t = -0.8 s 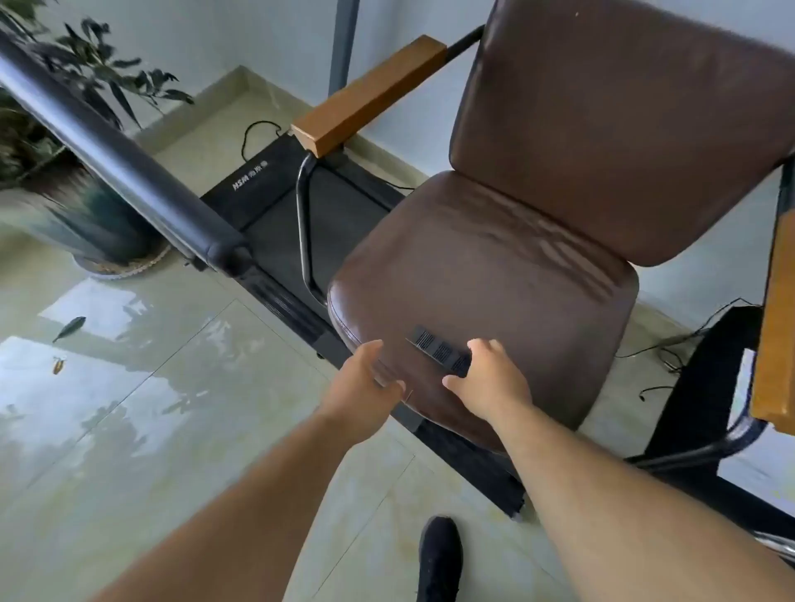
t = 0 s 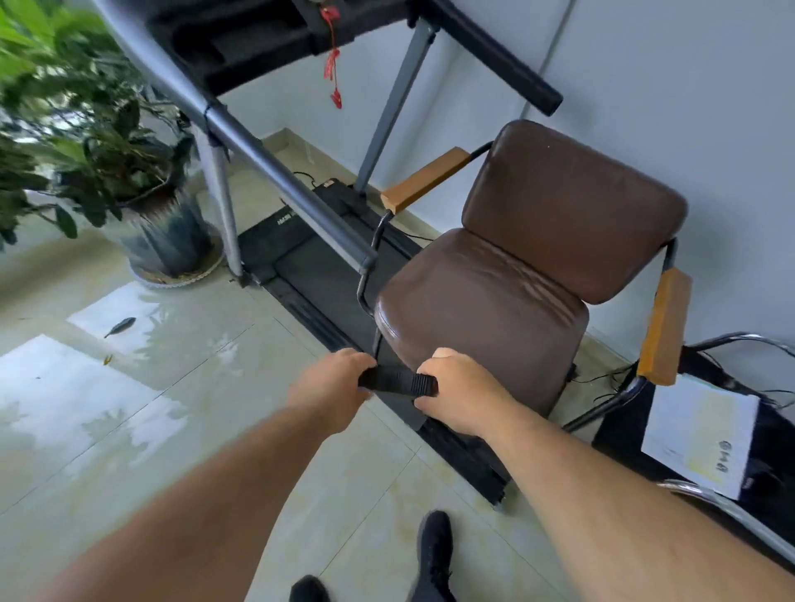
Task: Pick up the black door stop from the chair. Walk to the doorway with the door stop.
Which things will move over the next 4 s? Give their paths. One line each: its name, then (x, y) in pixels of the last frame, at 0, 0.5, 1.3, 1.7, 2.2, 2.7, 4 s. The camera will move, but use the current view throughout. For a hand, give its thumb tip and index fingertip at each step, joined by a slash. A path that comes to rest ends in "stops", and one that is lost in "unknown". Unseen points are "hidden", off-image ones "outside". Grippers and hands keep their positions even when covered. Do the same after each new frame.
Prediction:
black ribbed door stop wedge: (397, 381) (176, 509) outside hidden hidden hidden outside
left hand: (367, 387)/(376, 370) (123, 544)/(131, 521) outside unknown
right hand: (418, 397)/(427, 397) (209, 511)/(212, 488) outside unknown

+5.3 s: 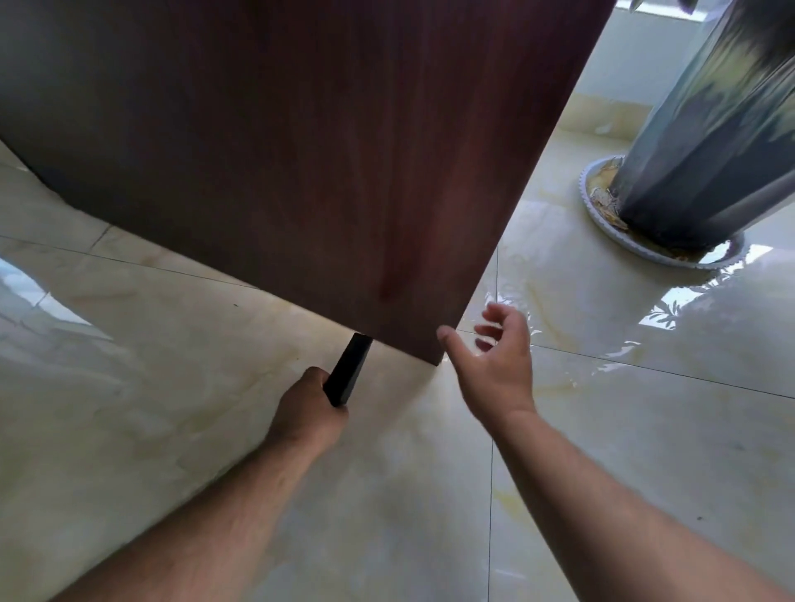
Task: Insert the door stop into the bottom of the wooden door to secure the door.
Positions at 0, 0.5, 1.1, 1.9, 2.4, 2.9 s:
black ribbed door stop wedge: (347, 370) (350, 374) (356, 363) (356, 355) (362, 361) (362, 361)
left hand: (341, 404)/(333, 387) (335, 397)/(331, 378) (341, 381)/(339, 361) (341, 377)/(334, 353) (360, 383)/(346, 370) (361, 384)/(346, 368)
right hand: (442, 328)/(483, 305) (452, 295)/(461, 264) stops

